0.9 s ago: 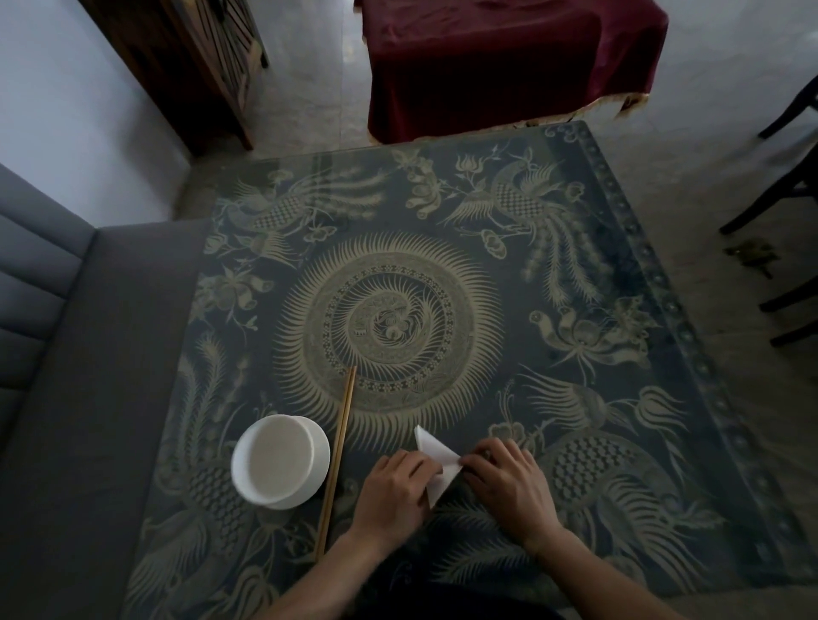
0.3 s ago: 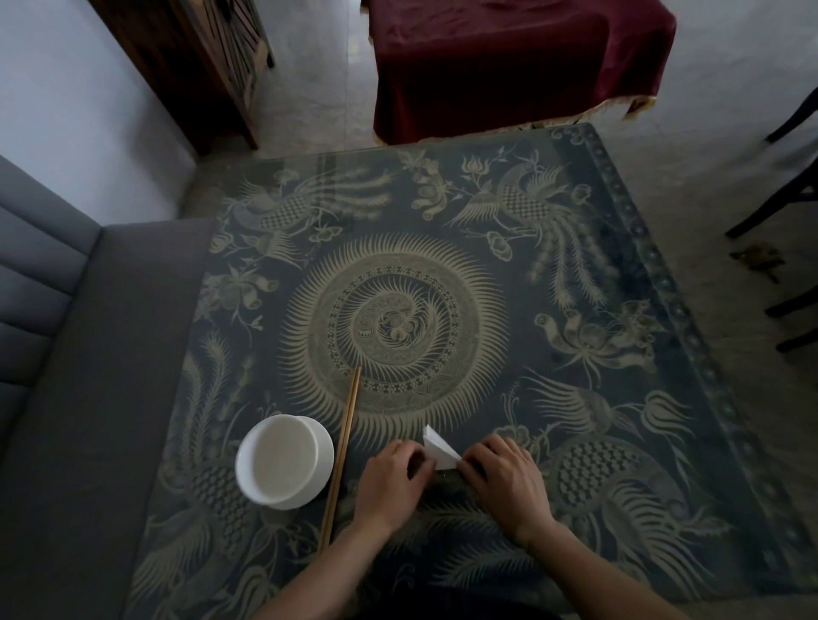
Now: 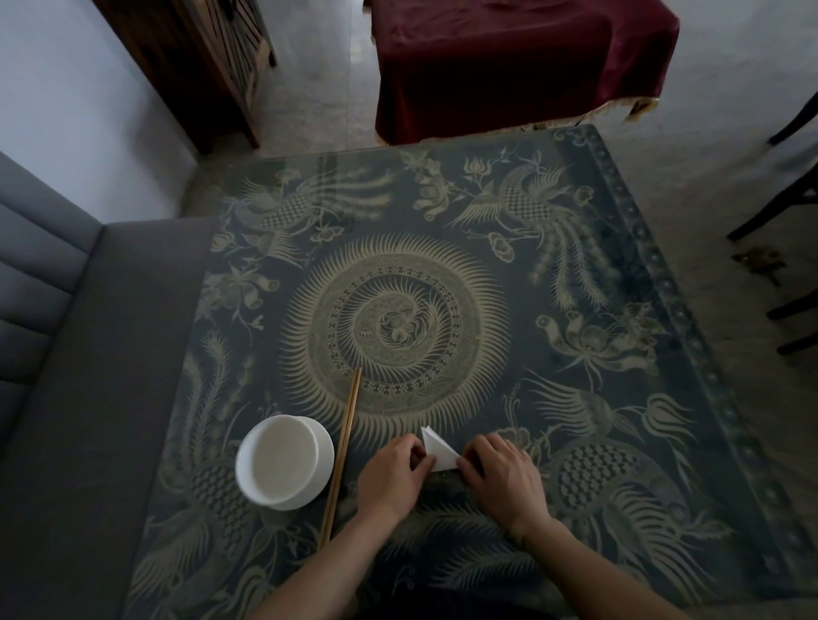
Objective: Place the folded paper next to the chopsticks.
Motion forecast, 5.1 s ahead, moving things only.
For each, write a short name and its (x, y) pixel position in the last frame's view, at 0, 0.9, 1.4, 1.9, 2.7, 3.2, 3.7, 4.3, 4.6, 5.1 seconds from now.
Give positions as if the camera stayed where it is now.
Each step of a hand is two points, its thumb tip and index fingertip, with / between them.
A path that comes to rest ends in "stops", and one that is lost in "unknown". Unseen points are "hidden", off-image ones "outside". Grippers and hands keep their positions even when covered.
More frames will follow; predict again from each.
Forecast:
left hand: (434, 450)/(423, 455) (437, 500)/(436, 448) (437, 507)/(436, 448) (440, 513)/(441, 455) (441, 498)/(444, 446) (444, 523)/(444, 468) (423, 508)/(424, 470) (434, 453)/(427, 456) (433, 461)/(425, 462) (429, 451)/(430, 435)
right hand: (460, 458)/(470, 460) (453, 521)/(455, 462) (464, 524)/(459, 467) (469, 528)/(466, 472) (461, 530)/(458, 469) (461, 534)/(456, 471) (463, 531)/(457, 472) (463, 506)/(452, 469) (456, 490)/(456, 465) (441, 458)/(440, 461)

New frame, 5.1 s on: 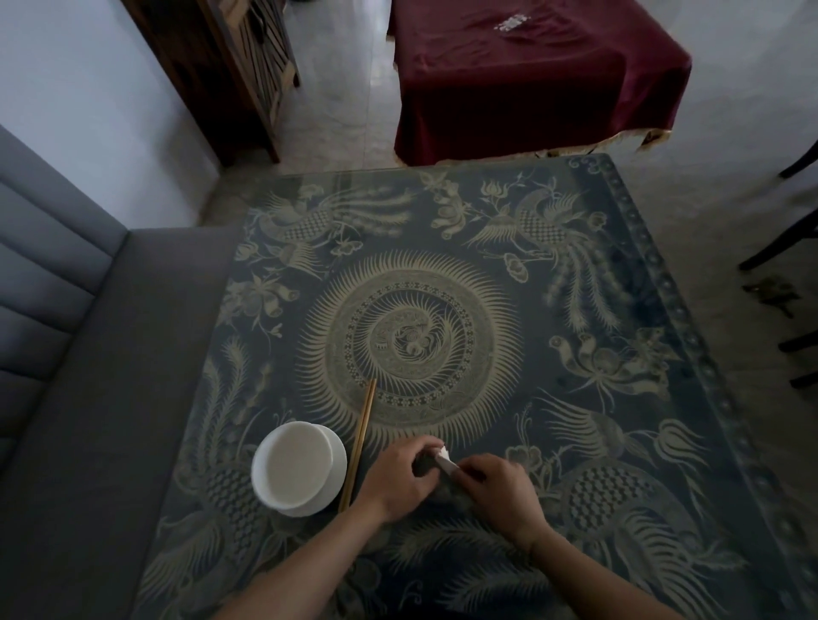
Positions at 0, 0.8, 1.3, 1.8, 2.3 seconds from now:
folded white paper: (445, 461) (411, 505) (396, 485) (388, 477) (379, 474)
left hand: (442, 464)/(443, 449) (407, 482)/(407, 473) (395, 504)/(381, 483) (380, 490)/(376, 478) (372, 504)/(373, 495)
right hand: (453, 472)/(452, 476) (415, 493)/(421, 496) (407, 487)/(407, 492) (388, 457)/(390, 464) (380, 451)/(390, 458)

